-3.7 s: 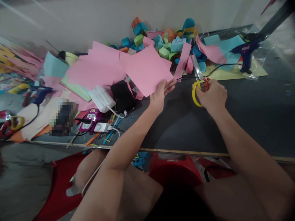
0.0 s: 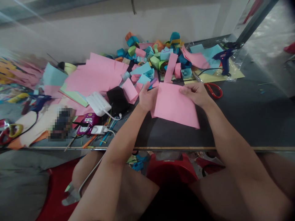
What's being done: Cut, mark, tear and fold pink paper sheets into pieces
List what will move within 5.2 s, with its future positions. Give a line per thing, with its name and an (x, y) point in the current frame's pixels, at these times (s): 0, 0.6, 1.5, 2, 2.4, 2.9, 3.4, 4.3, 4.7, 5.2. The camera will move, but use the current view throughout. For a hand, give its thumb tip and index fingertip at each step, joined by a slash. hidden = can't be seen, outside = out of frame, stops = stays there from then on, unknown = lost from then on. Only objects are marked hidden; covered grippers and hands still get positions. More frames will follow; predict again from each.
red and yellow scissors: (210, 88) (210, 88) (210, 88) (210, 88) (210, 88) (210, 88) (210, 88) (202, 88) (175, 91) (165, 101)
medium pink paper sheet: (176, 106) (178, 91) (172, 103) (169, 105) (173, 76) (164, 81) (172, 83) (148, 74) (142, 73) (139, 74)
left hand: (150, 75)/(168, 85) (161, 81)/(166, 88) (161, 86)/(164, 89) (167, 88)/(163, 89) unknown
right hand: (178, 90)/(186, 97) (185, 80)/(186, 86) (174, 93)/(177, 95) (175, 95)/(178, 95) (186, 78)/(183, 81) (175, 84)/(177, 89) (181, 79)/(184, 91) (202, 95)/(206, 90) (186, 78)/(175, 99) (177, 86)/(172, 108)

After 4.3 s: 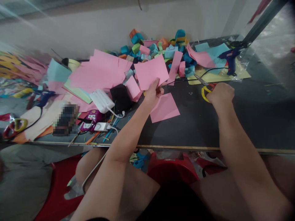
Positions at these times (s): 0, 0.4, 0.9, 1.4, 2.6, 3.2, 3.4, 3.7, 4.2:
red and yellow scissors: (207, 88) (184, 89) (175, 98) (178, 96) stops
medium pink paper sheet: (151, 72) (145, 71) (143, 71) (146, 69) (146, 71) (149, 72) stops
left hand: (157, 76)/(160, 81) (151, 76)/(154, 76) (149, 75)/(152, 74) (154, 73)/(159, 81) (153, 77)/(158, 78) (158, 77)/(162, 80) (154, 76)/(158, 78) (156, 76)/(158, 80) (157, 75)/(160, 81)
right hand: (206, 95)/(210, 90) (191, 77)/(179, 98) (182, 85)/(176, 107) (185, 83)/(175, 105) (182, 82)/(173, 104) (182, 83)/(173, 102) (179, 84)/(171, 103) stops

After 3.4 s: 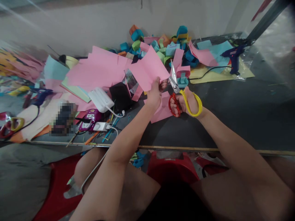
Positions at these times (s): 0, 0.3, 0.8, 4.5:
red and yellow scissors: (180, 96) (180, 96) (182, 96) (234, 94)
medium pink paper sheet: (149, 69) (149, 70) (150, 69) (183, 97)
right hand: (182, 83)/(173, 103) (182, 84)/(174, 103) (182, 83)/(175, 102) (188, 89)/(189, 85)

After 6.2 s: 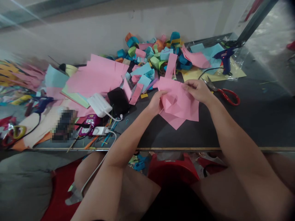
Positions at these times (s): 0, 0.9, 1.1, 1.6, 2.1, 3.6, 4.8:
medium pink paper sheet: (183, 98) (190, 105) (189, 102) (179, 93) (188, 85) (181, 85) (189, 55)
square pink paper sheet: (176, 120) (176, 120) (176, 120) (176, 120) (176, 120) (174, 91) (188, 60)
small pink paper piece: (169, 101) (168, 101) (165, 98) (159, 95) (154, 92) (144, 93) (144, 93)
left hand: (167, 89)/(167, 92) (164, 87)/(156, 97) (158, 84)/(155, 95) (155, 81)/(152, 91) (146, 80)/(144, 87) (169, 90)/(168, 87) (172, 96)/(175, 96)
right hand: (180, 85)/(182, 91) (180, 87)/(188, 94) (184, 92)/(187, 88) (186, 82)/(191, 90) (195, 74)/(199, 85) (177, 87)/(183, 85) (198, 63)/(194, 58)

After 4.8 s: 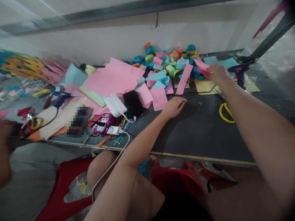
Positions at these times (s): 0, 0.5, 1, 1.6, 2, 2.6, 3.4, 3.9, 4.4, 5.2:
medium pink paper sheet: (203, 66) (210, 70) stops
small pink paper piece: (159, 98) hidden hidden (183, 101) (184, 99) (186, 101) (189, 98) (190, 97) (193, 94) (227, 77)
small pink paper piece: (145, 95) (145, 95) (168, 90) (192, 86) (200, 89) (199, 90) (181, 100) (182, 102) (184, 96) (189, 94)
large pink paper sheet: hidden hidden hidden hidden hidden hidden (115, 83) (114, 83) (119, 83) (184, 102)
left hand: (184, 103)/(187, 103) (171, 94)/(157, 79) (154, 86)/(157, 90) (182, 94)/(177, 97) (181, 94)/(173, 99) (183, 96)/(177, 101) (166, 92)/(166, 93) (131, 85)/(124, 82) (118, 74)/(115, 81) (166, 128)/(169, 128)
right hand: (210, 74)/(207, 69) (206, 103)/(213, 89) (236, 107)/(241, 97) (190, 96)/(190, 99) (193, 92)/(192, 100) (190, 96)/(188, 99) (188, 96)/(189, 94) (189, 95)/(189, 95) (194, 91)/(193, 91) (223, 81)/(220, 83)

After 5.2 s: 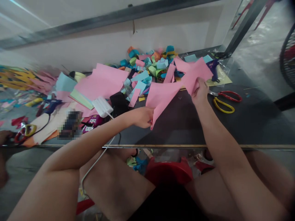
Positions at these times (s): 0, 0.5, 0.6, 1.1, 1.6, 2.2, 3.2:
small pink paper piece: (199, 72) (175, 95) (175, 98) (176, 96) (177, 92) (177, 102) (171, 100)
small pink paper piece: (167, 91) (171, 89) (171, 89) (151, 90) (132, 88) stops
large pink paper sheet: (162, 98) (169, 126) (169, 126) (168, 123) stops
left hand: (151, 124)/(154, 124) (169, 132)/(171, 124) (173, 123)/(171, 119) (145, 89)/(145, 86) (175, 109)/(171, 95) (174, 112)/(173, 98) (149, 88)/(157, 88)
right hand: (198, 77)/(197, 79) (176, 91)/(179, 91) (174, 93)/(179, 95) (175, 93)/(181, 97) (178, 88)/(180, 92) (176, 97)/(183, 92) (178, 99)/(184, 97)

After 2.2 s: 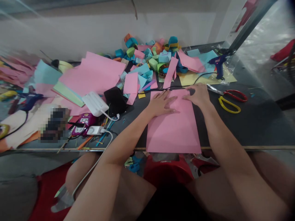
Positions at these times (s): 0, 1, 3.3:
small pink paper piece: (180, 99) (173, 97) (157, 100)
left hand: (178, 111)/(176, 96) (150, 83)/(158, 84) (186, 100)/(187, 104)
right hand: (179, 95)/(185, 89) (181, 97)/(187, 94) (156, 105)/(158, 105)

